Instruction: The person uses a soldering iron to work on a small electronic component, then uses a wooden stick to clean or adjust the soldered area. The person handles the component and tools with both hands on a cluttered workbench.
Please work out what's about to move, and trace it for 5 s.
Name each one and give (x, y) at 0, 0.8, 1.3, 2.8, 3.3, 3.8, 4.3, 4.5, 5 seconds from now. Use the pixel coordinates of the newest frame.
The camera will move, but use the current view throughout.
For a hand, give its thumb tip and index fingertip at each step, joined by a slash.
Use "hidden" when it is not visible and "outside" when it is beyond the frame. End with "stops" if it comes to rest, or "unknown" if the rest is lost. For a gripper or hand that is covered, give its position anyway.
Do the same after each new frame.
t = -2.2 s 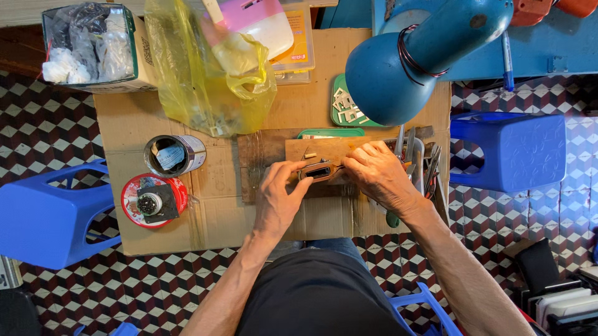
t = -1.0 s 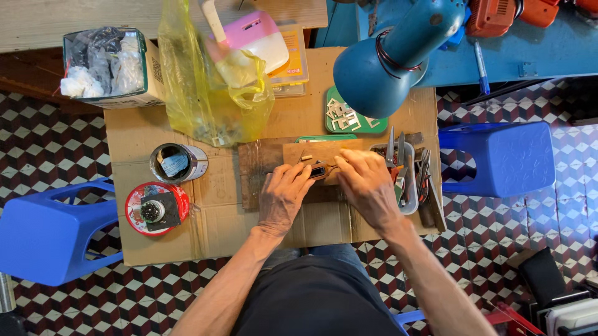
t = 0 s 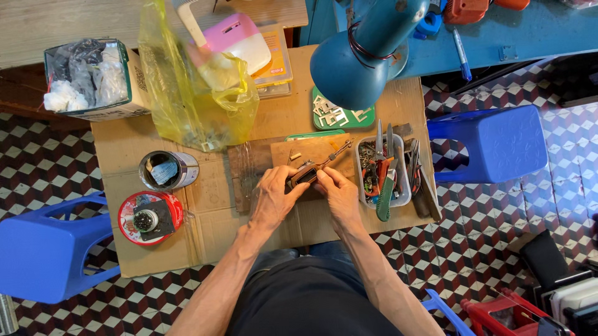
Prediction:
small brown and metal component with strap and clip: (303, 175) (321, 161) (323, 149) (316, 144) (315, 143) (313, 169) (299, 160) (296, 157) (298, 153)
left hand: (306, 186)/(294, 174) (326, 174)/(312, 138) (328, 162)/(315, 121) (316, 153)/(309, 125) (315, 153)/(307, 133) (304, 166)/(310, 165) (285, 160)/(298, 156) (280, 160)/(293, 157) (280, 155)/(297, 152)
right hand: (321, 172)/(317, 168) (341, 165)/(333, 153) (341, 154)/(334, 140) (334, 147)/(330, 136) (329, 149)/(328, 133) (337, 158)/(324, 157) (313, 156)/(313, 147) (308, 156)/(313, 143) (294, 156)/(314, 134)

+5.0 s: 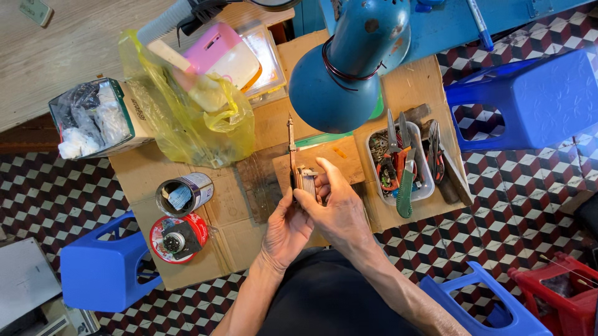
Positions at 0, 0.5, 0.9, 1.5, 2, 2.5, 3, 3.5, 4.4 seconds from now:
small brown and metal component with strap and clip: (306, 184) (303, 183) (300, 186) (299, 189) (310, 186) (316, 178) (318, 177) (319, 178) (321, 181)
left hand: (287, 189)/(306, 178) (287, 196)/(304, 187) (288, 198)/(305, 190) (288, 197)/(305, 191) (293, 194)/(315, 187) (299, 186)/(320, 179) (301, 184)/(320, 177) (300, 187)/(318, 177) (308, 187)/(317, 176)
right hand: (299, 195)/(320, 160) (297, 193)/(314, 152) (297, 194)/(312, 152) (293, 199)/(310, 161) (303, 194)/(324, 158) (311, 186)/(333, 151) (310, 182)/(333, 153) (314, 185)/(334, 158) (327, 191)/(339, 163)

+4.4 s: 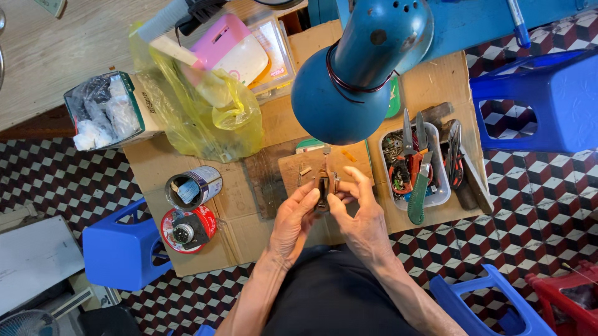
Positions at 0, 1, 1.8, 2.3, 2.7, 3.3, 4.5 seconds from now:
small brown and metal component with strap and clip: (326, 188) (332, 190) (334, 188) (324, 183) (325, 140) (336, 177) (341, 178)
left hand: (312, 193)/(323, 181) (338, 198)/(324, 187) (337, 197)/(326, 181) (325, 184)/(326, 171) (318, 137)/(319, 127) (341, 197)/(332, 169) (340, 190)/(333, 172)
right hand: (332, 200)/(347, 170) (345, 204)/(342, 171) (348, 204)/(346, 174) (379, 177)/(369, 167) (379, 148)/(369, 147) (382, 150)/(376, 150) (379, 155)/(376, 162)

